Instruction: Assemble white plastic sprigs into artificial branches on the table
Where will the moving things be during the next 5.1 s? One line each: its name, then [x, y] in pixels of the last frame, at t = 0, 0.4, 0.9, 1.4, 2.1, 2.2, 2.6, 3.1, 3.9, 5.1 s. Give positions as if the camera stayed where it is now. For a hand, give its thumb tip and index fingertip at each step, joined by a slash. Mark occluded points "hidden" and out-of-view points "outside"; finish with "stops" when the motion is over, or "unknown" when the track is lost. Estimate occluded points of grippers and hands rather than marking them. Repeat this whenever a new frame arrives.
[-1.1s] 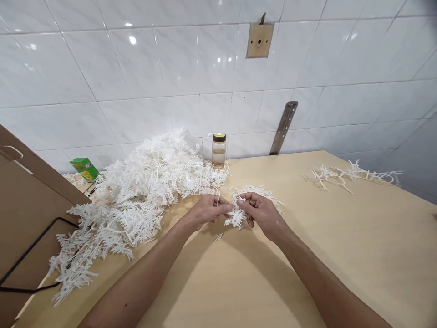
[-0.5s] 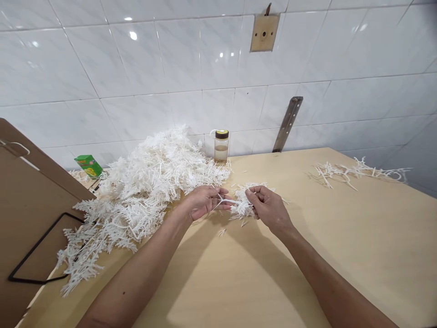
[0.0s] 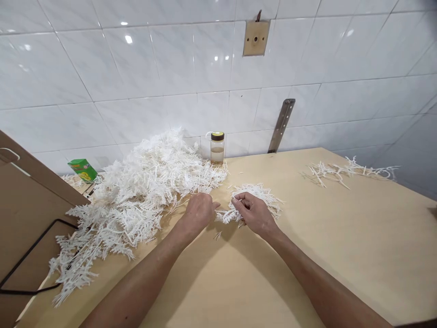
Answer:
left hand: [217, 206]/[210, 212] [228, 208]/[231, 210] [230, 210]/[229, 210] [231, 203]/[221, 210] [237, 206]/[223, 212] [237, 209]/[225, 213] stops
right hand: [234, 201]/[234, 205] [234, 201]/[232, 203] [238, 198]/[235, 195] [237, 202]/[236, 196] [238, 206]/[236, 198] [236, 208]/[234, 200] [247, 197]/[244, 196] [235, 204]/[234, 208] [235, 204]/[237, 209] [241, 201]/[236, 201]

